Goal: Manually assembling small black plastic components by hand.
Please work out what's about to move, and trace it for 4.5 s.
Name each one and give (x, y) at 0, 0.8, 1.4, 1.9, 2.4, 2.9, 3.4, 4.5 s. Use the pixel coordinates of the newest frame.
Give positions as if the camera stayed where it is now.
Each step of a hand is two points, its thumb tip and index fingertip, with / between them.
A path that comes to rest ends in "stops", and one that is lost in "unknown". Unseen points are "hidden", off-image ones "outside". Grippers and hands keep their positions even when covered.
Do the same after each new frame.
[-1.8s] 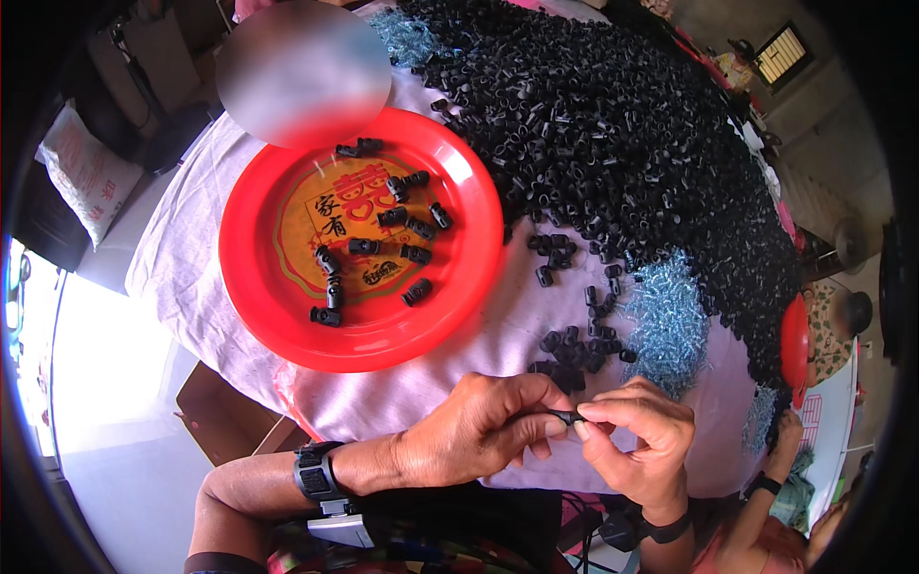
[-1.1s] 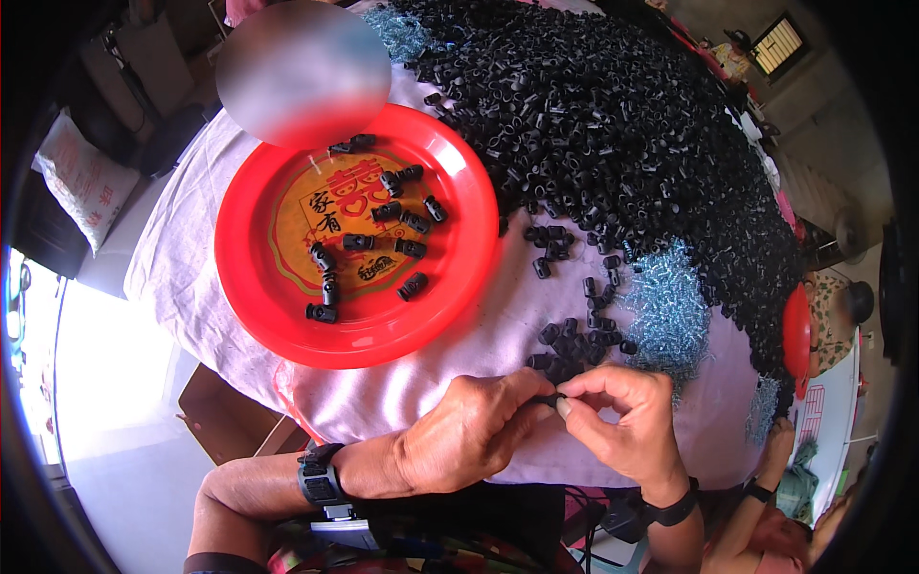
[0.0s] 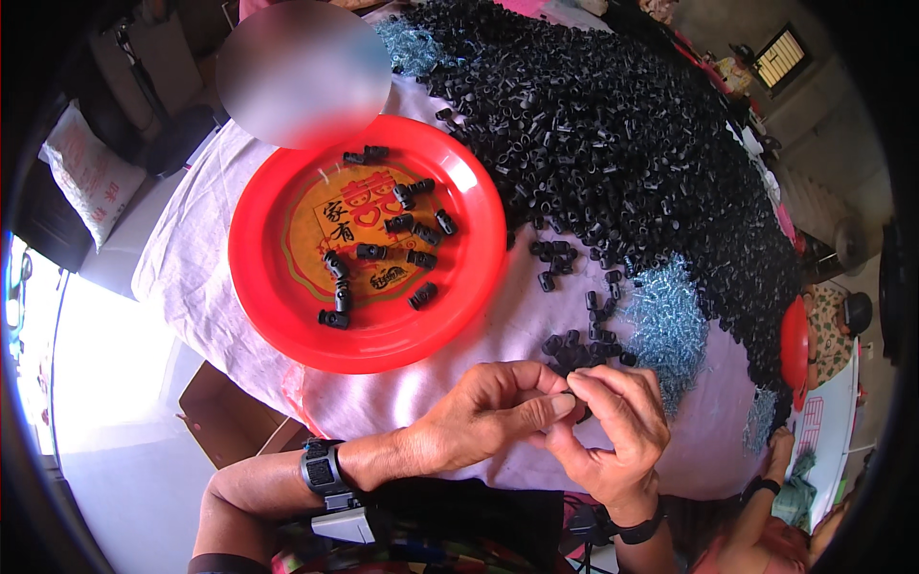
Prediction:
black plastic cord lock: (572, 399) (570, 409) (573, 404) (574, 405) (569, 397) (569, 400) (570, 400) (403, 243)
left hand: (563, 398)/(575, 403) (562, 420)/(577, 433) (551, 385)/(574, 405) (560, 402)/(579, 407) (562, 403)/(582, 410) (559, 410)/(584, 403) (546, 384)/(568, 393) (484, 403)/(477, 391)
right hand: (553, 416)/(575, 374) (561, 420)/(567, 378) (559, 408)/(572, 367) (560, 408)/(571, 366) (558, 410)/(571, 369) (560, 414)/(573, 368) (552, 406)/(570, 369) (594, 334)/(588, 325)

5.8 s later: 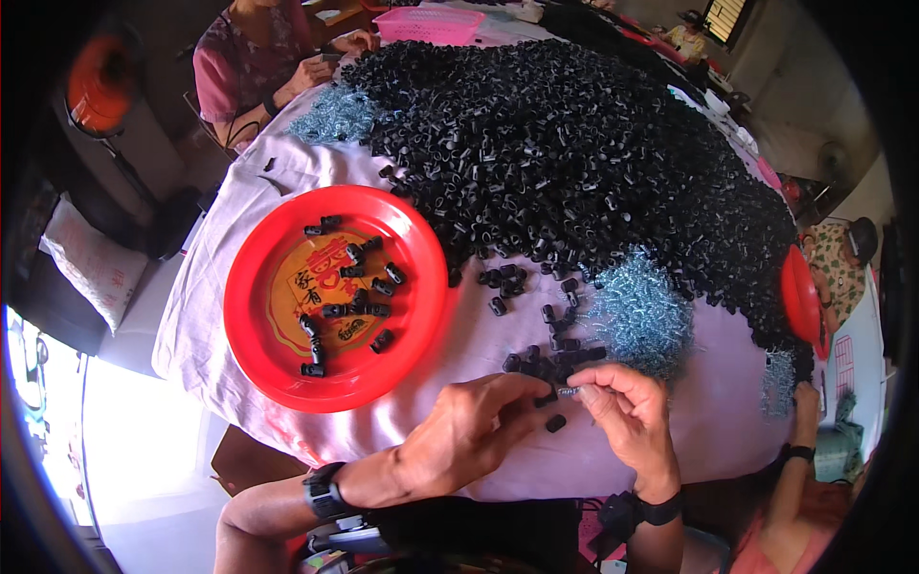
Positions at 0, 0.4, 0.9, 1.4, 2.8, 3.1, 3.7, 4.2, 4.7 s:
black plastic cord lock body: hidden hidden hidden hidden (517, 383) (520, 380) (528, 381) (536, 393) (514, 396)
small metal spring: (567, 390) (578, 388) hidden hidden (557, 378) (562, 392) (537, 404) (544, 396) hidden
left hand: (535, 422)/(542, 387) (565, 387)/(552, 389) (585, 373)/(566, 387) (578, 374)/(575, 378) (510, 388)/(521, 363) (512, 365)/(546, 375) (516, 374)/(539, 369) (521, 389)/(542, 379) (496, 395)/(518, 390)
right hand: (583, 385)/(573, 380) (584, 388)/(580, 379) (601, 387)/(601, 375) (615, 382)/(620, 366) (564, 387)/(563, 376) (567, 404)/(569, 383) (545, 414)/(545, 398) (553, 401)/(551, 386) (572, 349)/(568, 323)

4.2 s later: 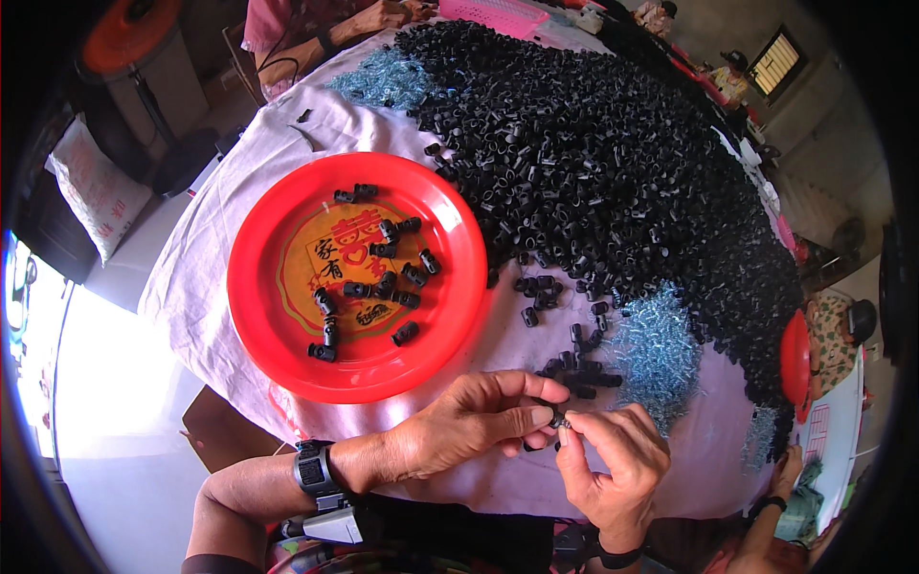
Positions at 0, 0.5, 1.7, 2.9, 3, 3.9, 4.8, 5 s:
black plastic cord lock body: (556, 418) (534, 418) (534, 421) (527, 422) (528, 421) (532, 430) (538, 438) (535, 439)
black plastic plunger: hidden hidden (553, 408) (541, 419) (541, 418) (542, 427) (551, 438) (547, 439)
left hand: (545, 413)/(562, 403) (517, 414)/(536, 411) (517, 414)/(540, 412) (514, 419)/(542, 403) (515, 419)/(540, 404) (524, 434)/(542, 420) (533, 443)/(543, 435) (530, 444)/(539, 437)
right hand: (570, 428)/(575, 414) (595, 378)/(597, 352) (556, 416)/(559, 384) (553, 421)/(549, 400) (553, 420)/(548, 399) (552, 431)/(552, 415) (560, 443)/(561, 428) (556, 442)/(557, 428)

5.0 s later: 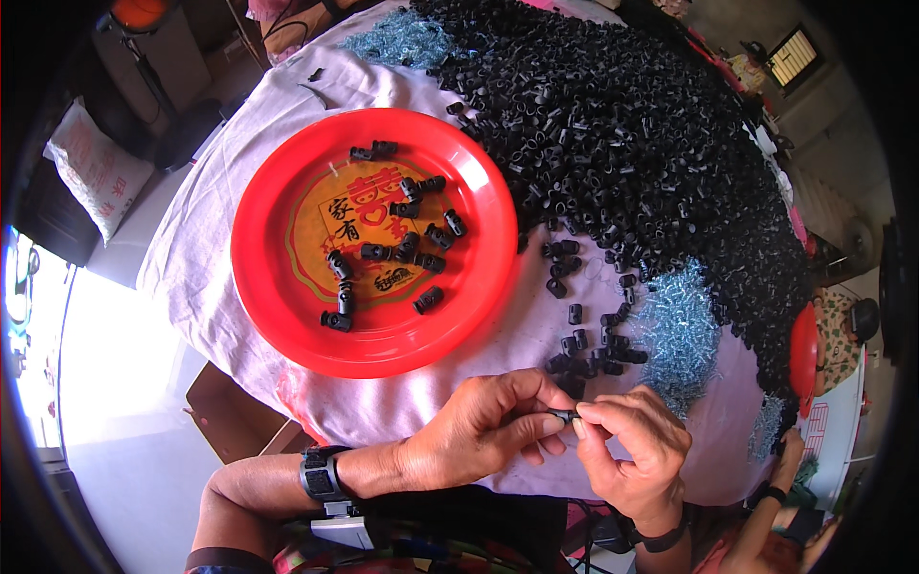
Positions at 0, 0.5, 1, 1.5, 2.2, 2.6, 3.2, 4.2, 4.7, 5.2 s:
black plastic cord lock body: (561, 416) (557, 406) (562, 392) (564, 391) (567, 389) (562, 401) (590, 407) (404, 203) stops
left hand: (557, 421)/(564, 414) (558, 416)/(557, 406) (560, 395)/(567, 386) (555, 393)/(569, 400) (550, 386)/(579, 409) (556, 406)/(578, 422) (535, 367)/(570, 389) (539, 451)/(571, 420) (507, 438)/(511, 415) (518, 426)/(518, 410)
right hand: (582, 419)/(586, 405) (578, 411)/(578, 395) (562, 408)/(573, 367) (545, 417)/(567, 375) (550, 401)/(572, 356) (551, 412)/(561, 371) (566, 405)/(595, 374) (501, 268)/(472, 187) (649, 391)/(653, 379) (626, 397)/(628, 382)

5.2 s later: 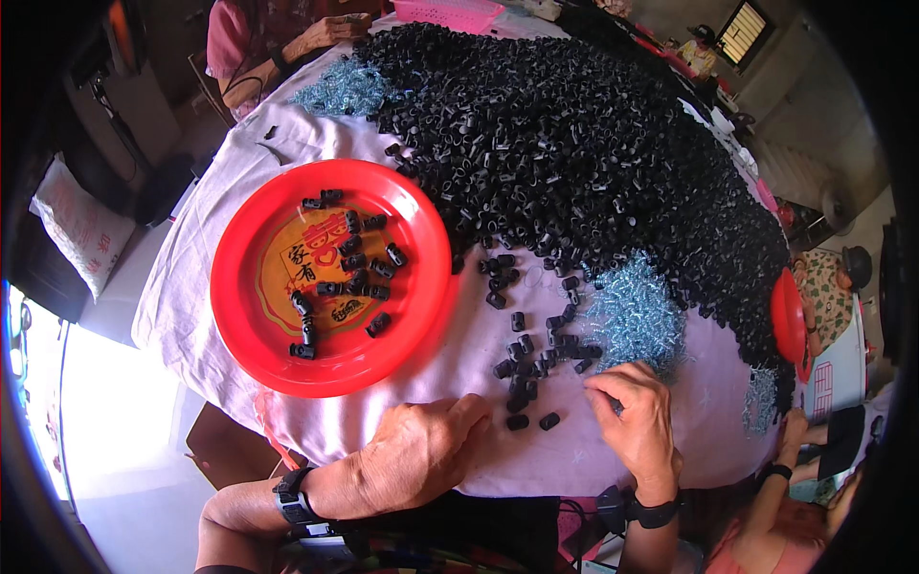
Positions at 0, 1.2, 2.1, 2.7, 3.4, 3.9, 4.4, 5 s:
left hand: (481, 432)/(479, 417) (497, 345)/(516, 315) (508, 399)/(537, 385) (509, 400)/(536, 387) (514, 409)/(537, 403) (509, 399)/(540, 383) (508, 391)/(539, 380) (516, 397)/(533, 405)
right hand: (592, 394)/(591, 380) (569, 390)/(567, 375) (532, 397)/(533, 382) (543, 405)/(537, 385) (538, 326)/(529, 305) (527, 286)/(523, 263) (540, 318)/(540, 290) (527, 411)/(526, 382)

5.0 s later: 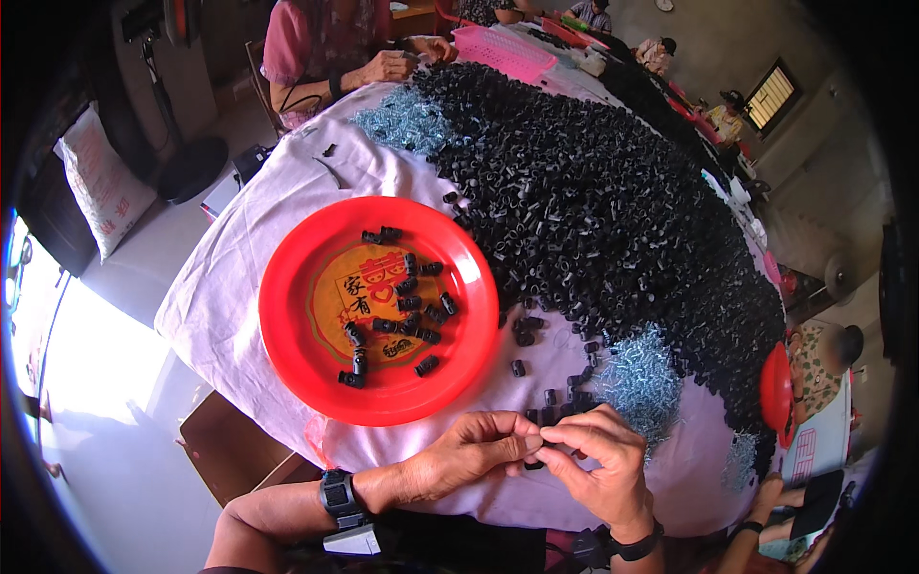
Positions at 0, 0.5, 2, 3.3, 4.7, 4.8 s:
left hand: (536, 441)/(548, 449) (535, 446)/(546, 450) (537, 454)/(551, 444) (536, 462)/(541, 449) (528, 429)/(543, 436) (528, 428)/(542, 436)
right hand: (541, 453)/(547, 430) (544, 451)/(539, 431) (560, 454)/(562, 439) (554, 457)/(554, 446) (519, 449)/(533, 406) (517, 447)/(532, 404)

